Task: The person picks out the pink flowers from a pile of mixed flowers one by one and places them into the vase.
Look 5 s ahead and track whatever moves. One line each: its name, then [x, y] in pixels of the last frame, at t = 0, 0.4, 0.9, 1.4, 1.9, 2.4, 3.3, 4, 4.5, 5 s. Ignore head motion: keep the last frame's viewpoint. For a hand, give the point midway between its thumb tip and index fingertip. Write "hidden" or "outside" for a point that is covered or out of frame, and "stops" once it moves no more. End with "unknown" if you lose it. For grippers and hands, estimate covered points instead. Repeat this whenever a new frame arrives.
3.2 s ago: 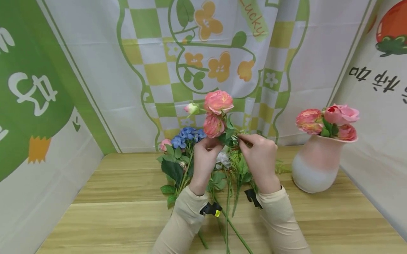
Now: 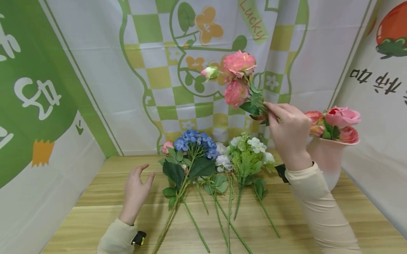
coral-pink peony stem with two blooms and a bud: [240, 82] [255, 75] [272, 62] [289, 62] [302, 65] [309, 66] [333, 72] [342, 78] [349, 82] [341, 82]
right hand: [261, 105] [272, 100] [283, 91] [294, 92] [303, 97] [310, 99] [330, 107] [339, 110] [342, 112] [341, 108]

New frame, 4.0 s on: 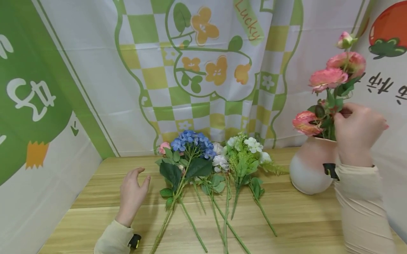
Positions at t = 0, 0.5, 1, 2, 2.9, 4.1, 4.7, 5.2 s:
coral-pink peony stem with two blooms and a bud: [336, 78] [343, 82] [335, 82] [309, 88] [307, 89] [333, 95] [325, 93] [324, 93]
right hand: [333, 109] [337, 112] [335, 108] [312, 101] [312, 101] [332, 114] [326, 112] [320, 106]

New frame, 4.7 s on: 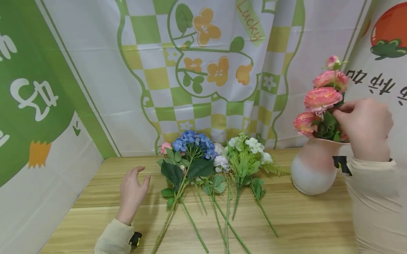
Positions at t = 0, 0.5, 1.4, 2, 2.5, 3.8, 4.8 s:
pink rose with leafy stem: [167, 149] [167, 149] [167, 149] [167, 149] [167, 149] [170, 145] [173, 134]
left hand: [144, 170] [149, 166] [161, 157] [171, 161] [167, 163] [167, 150] [176, 142]
right hand: [328, 112] [322, 106] [267, 128] [252, 138] [246, 145] stops

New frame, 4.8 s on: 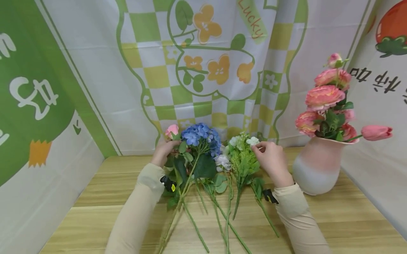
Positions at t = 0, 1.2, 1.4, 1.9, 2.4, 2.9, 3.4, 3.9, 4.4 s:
pink rose with leafy stem: [173, 133] [173, 112] [178, 109] [169, 104] [154, 98] [159, 108] [174, 119] [188, 129] [196, 131]
left hand: [176, 141] [175, 121] [176, 118] [169, 110] [156, 100] [163, 108] [179, 119] [192, 130] [200, 134]
right hand: [246, 147] [245, 146] [245, 146] [245, 145] [243, 143] [242, 139] [231, 136] [218, 137] [212, 140]

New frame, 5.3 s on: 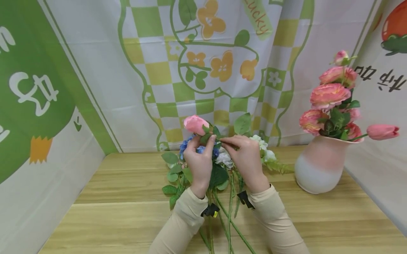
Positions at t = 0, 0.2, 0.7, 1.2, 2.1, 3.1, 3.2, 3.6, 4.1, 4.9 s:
pink rose with leafy stem: [206, 131] [213, 126] [235, 119] [244, 109] [258, 82] [280, 62] [287, 60] [306, 53] [324, 44] [343, 63]
left hand: [207, 134] [201, 133] [176, 130] [156, 134] [136, 150] [120, 156] stops
right hand: [216, 141] [221, 138] [241, 130] [254, 120] [271, 97] [289, 81] [294, 81] [309, 76] [322, 69] [335, 88]

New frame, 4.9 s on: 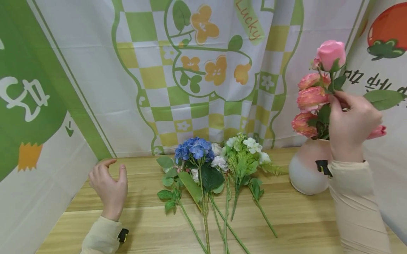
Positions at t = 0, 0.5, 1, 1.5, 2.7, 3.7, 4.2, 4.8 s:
pink rose with leafy stem: [332, 67] [349, 73] [357, 78] [359, 80] [361, 86] [364, 94] stops
left hand: [115, 162] [115, 163] [112, 165] [109, 167] [109, 167] [110, 167] [113, 167] [129, 160]
right hand: [325, 91] [337, 97] [342, 103] [342, 109] [349, 98] [350, 109] [352, 108] [333, 103]

